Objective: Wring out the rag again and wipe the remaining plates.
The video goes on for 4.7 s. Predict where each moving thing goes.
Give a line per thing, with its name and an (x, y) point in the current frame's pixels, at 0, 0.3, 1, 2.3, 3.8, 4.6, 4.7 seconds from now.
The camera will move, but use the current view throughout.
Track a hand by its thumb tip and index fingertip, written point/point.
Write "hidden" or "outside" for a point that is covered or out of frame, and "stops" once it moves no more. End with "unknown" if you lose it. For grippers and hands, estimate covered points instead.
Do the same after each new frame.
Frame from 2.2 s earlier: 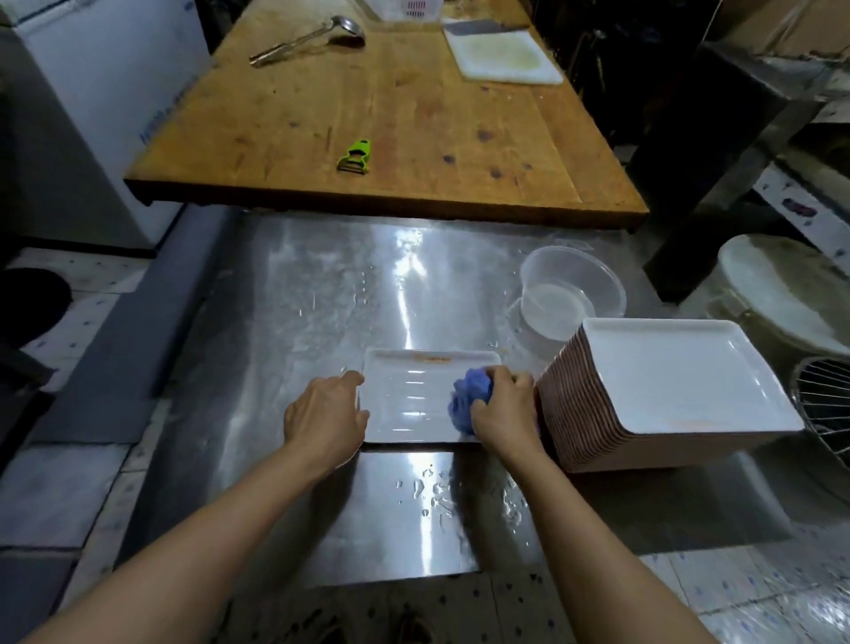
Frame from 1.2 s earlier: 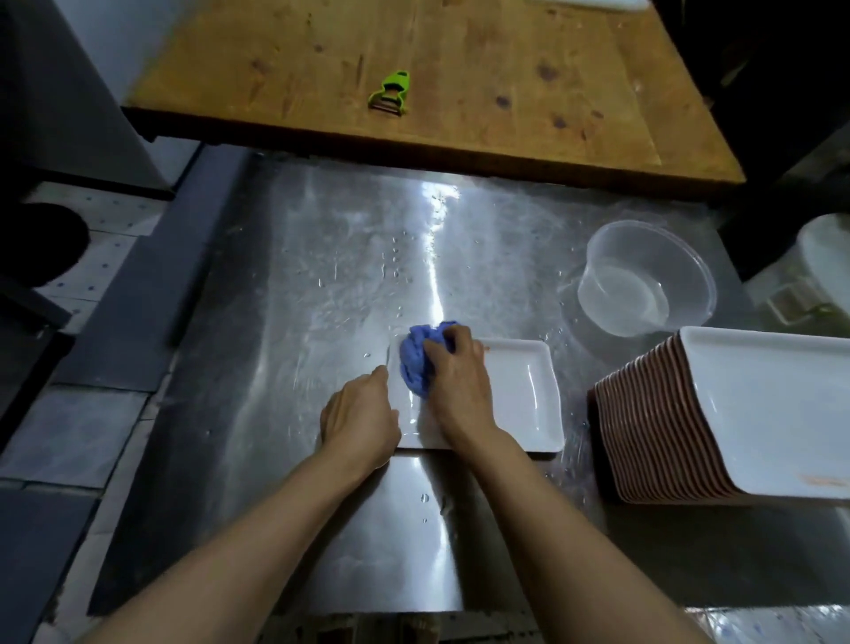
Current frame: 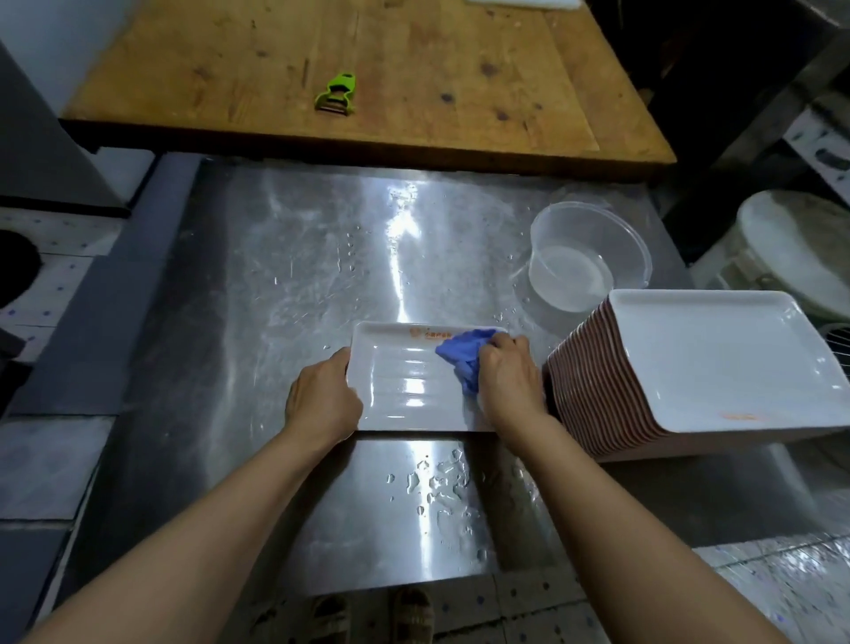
blue rag: (466, 355) (388, 343) (475, 390) (592, 342) (582, 171) (762, 283) (798, 266)
rectangular white plate with red underside: (428, 378) (435, 378) (431, 376) (440, 323) (469, 307) (544, 276) (555, 281)
left hand: (337, 386)/(357, 364) (340, 385)/(353, 345) (344, 387)/(354, 360) (384, 307)/(398, 325) (363, 257)/(384, 271) (297, 65)/(442, 153) (308, 56)/(438, 175)
right hand: (478, 367)/(482, 351) (403, 351)/(404, 328) (497, 403)/(486, 389) (635, 381)/(611, 325) (608, 131)/(613, 89) (708, 254)/(729, 262) (726, 234)/(755, 235)

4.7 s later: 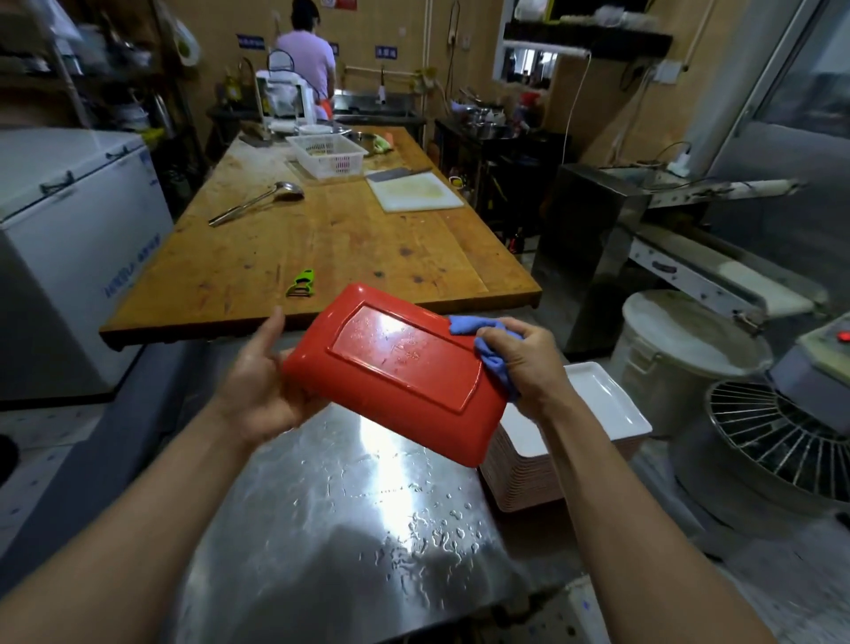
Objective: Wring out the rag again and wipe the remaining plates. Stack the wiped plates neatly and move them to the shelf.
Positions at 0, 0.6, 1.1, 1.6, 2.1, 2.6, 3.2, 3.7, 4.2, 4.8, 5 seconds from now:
blue rag: (490, 349) (440, 359) (364, 353) (429, 379) (450, 422) (370, 482) (351, 524) stops
rectangular white plate with red underside: (401, 372) (389, 361) (418, 382) (378, 403) (325, 412) (219, 438) (227, 425) (447, 436) (594, 402) (576, 404) (573, 406)
left hand: (290, 308)/(343, 339) (316, 345)/(331, 347) (322, 376)/(348, 367) (291, 395)/(319, 391) (228, 410)/(258, 409) (132, 440)/(159, 433) (194, 444)/(190, 437) (406, 482)/(403, 484) (514, 436)/(529, 412) (514, 442)/(497, 405) (518, 439)/(498, 405)
right hand: (478, 341)/(469, 341) (441, 385)/(439, 355) (339, 365)/(330, 334) (436, 342)/(431, 343) (442, 381)/(440, 391) (368, 462)/(361, 450) (372, 394)/(376, 405) (528, 379)/(519, 416) (652, 413)/(654, 415) (624, 429)/(621, 429) (615, 430)/(620, 436)

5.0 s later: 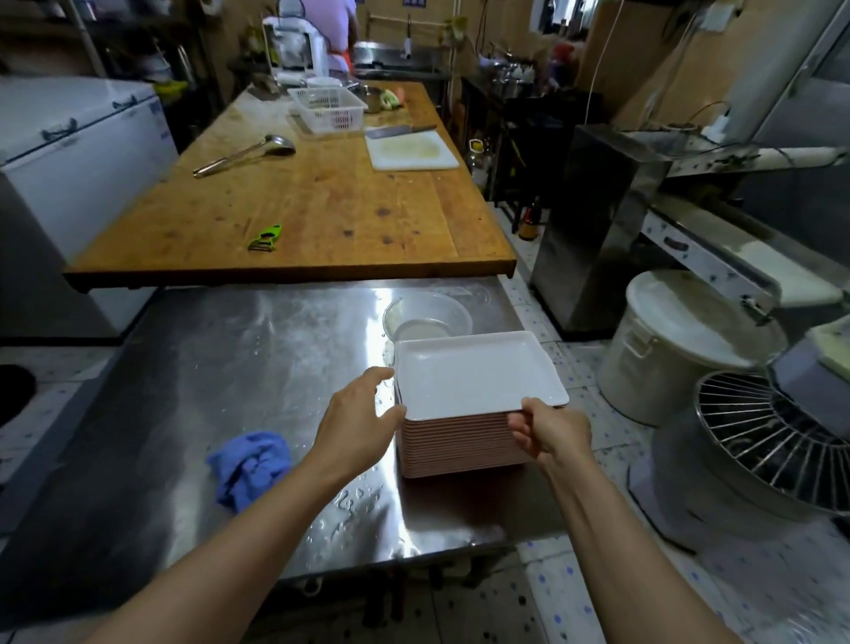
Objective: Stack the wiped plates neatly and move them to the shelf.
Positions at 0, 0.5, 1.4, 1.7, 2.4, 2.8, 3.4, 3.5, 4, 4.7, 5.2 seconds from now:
rectangular white plate with red underside: (478, 376) (473, 373) (466, 375) (466, 383) (472, 398) (469, 397) (461, 395) (461, 394) (458, 397) (432, 393) (438, 401)
stack of red and white rectangular plates: (471, 425) (471, 402) (469, 400) (466, 408) (474, 427) (471, 424) (465, 420) (465, 419) (458, 415) (436, 413) (439, 418)
short stack of red and white rectangular plates: (465, 461) (466, 455) (492, 451) (486, 464) (488, 506) (488, 499) stops
left hand: (400, 403)/(390, 367) (411, 388)/(385, 360) (438, 404)/(423, 436) (413, 396)/(405, 428) (410, 361)/(447, 391) (416, 386)/(456, 405) (435, 391)/(450, 399) (434, 388)/(448, 398) (427, 391)/(444, 402) (407, 410)/(418, 409) (414, 411)/(431, 413)
right hand: (521, 404)/(519, 410) (563, 385)/(567, 412) (520, 325)/(485, 351) (536, 345)/(506, 380) (550, 439)/(509, 443) (518, 375)/(493, 403) (483, 393)/(477, 406) (483, 391)/(477, 405) (480, 390)/(472, 400) (470, 401)/(464, 405) (469, 403)/(453, 401)

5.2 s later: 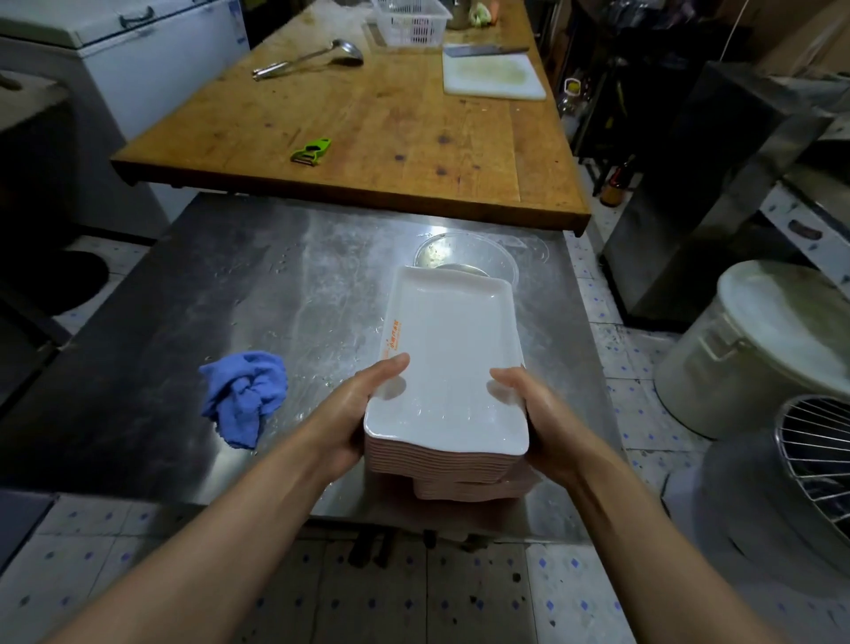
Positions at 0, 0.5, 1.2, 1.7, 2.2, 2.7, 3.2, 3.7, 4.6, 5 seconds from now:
rectangular white plate with red underside: (449, 359) (449, 348) (72, 341) outside outside outside outside outside outside outside
stack of red and white rectangular plates: (448, 378) (448, 368) (108, 401) outside outside outside outside outside outside outside
left hand: (413, 364)/(434, 371) (402, 353)/(416, 341) outside/(32, 376) unknown
right hand: (488, 368)/(470, 363) (501, 349)/(485, 348) (220, 293)/(185, 334) outside outside outside outside outside outside outside

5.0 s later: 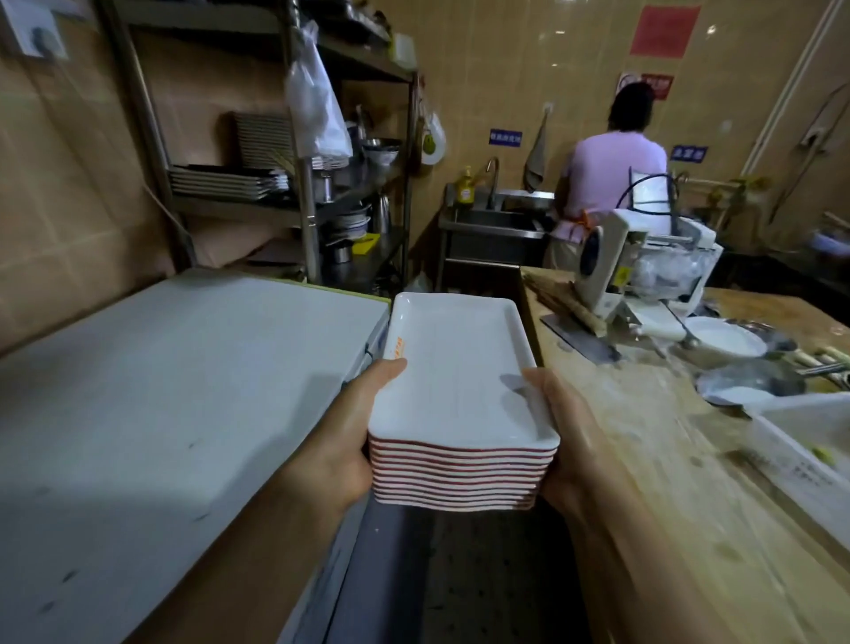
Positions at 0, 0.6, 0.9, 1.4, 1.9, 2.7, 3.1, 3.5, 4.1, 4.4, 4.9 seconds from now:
rectangular white plate with red underside: (460, 368) (446, 217) (448, 198) (443, 175) (421, 159) (388, 137) (368, 129) (355, 126) stops
stack of red and white rectangular plates: (460, 402) (447, 244) (448, 222) (442, 196) (420, 178) (381, 156) (360, 149) (344, 145) stops
left hand: (409, 363)/(434, 369) (422, 224)/(435, 231) (428, 206)/(439, 210) (427, 187)/(436, 187) (407, 170)/(412, 174) (369, 149)/(370, 152) (350, 139)/(351, 143) (336, 136)/(335, 140) (331, 139)/(332, 145) (331, 139)/(330, 148) (335, 139)/(339, 143)
right hand: (511, 375)/(489, 387) (474, 232)/(463, 241) (469, 211)/(459, 218) (455, 191)/(449, 193) (431, 172)/(426, 174) (386, 147)/(381, 149) (363, 138)/(356, 143) (344, 135)/(341, 138) (335, 135)/(332, 139) (342, 129)/(335, 139) (344, 136)/(339, 145)

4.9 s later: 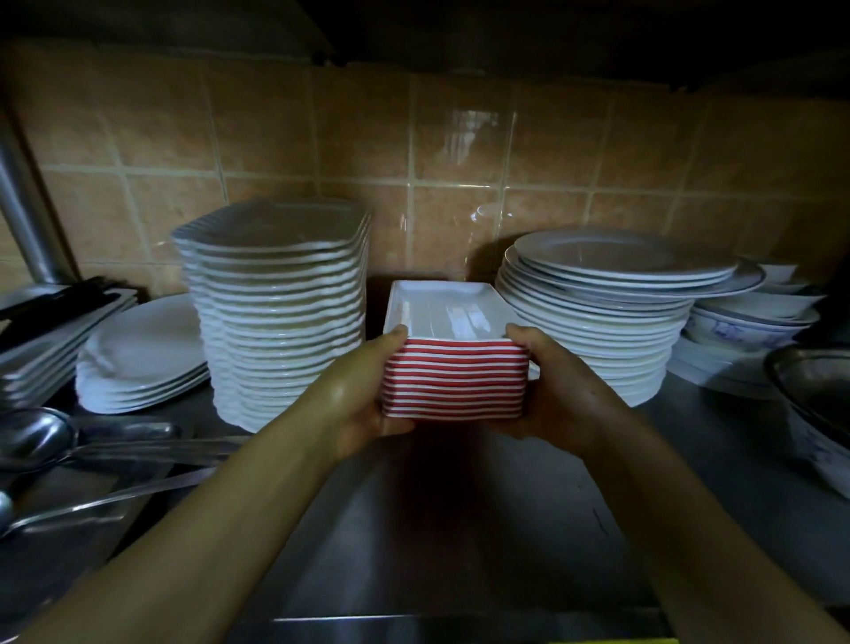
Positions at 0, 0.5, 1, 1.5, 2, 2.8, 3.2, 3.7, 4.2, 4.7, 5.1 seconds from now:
rectangular white plate with red underside: (452, 312) (447, 297) (447, 283) (446, 285) (403, 301) (403, 301) hidden hidden hidden hidden hidden
stack of red and white rectangular plates: (453, 355) (448, 339) (446, 325) (445, 325) (424, 339) (424, 339) hidden hidden hidden hidden hidden
left hand: (403, 332)/(423, 352) (402, 316)/(416, 332) (400, 304)/(420, 311) (401, 307)/(408, 314) (408, 334)/(402, 344) outside unknown
right hand: (501, 329)/(480, 350) (473, 393)/(480, 332) (470, 366)/(474, 319) (466, 369)/(481, 318) (448, 370)/(471, 326) outside unknown

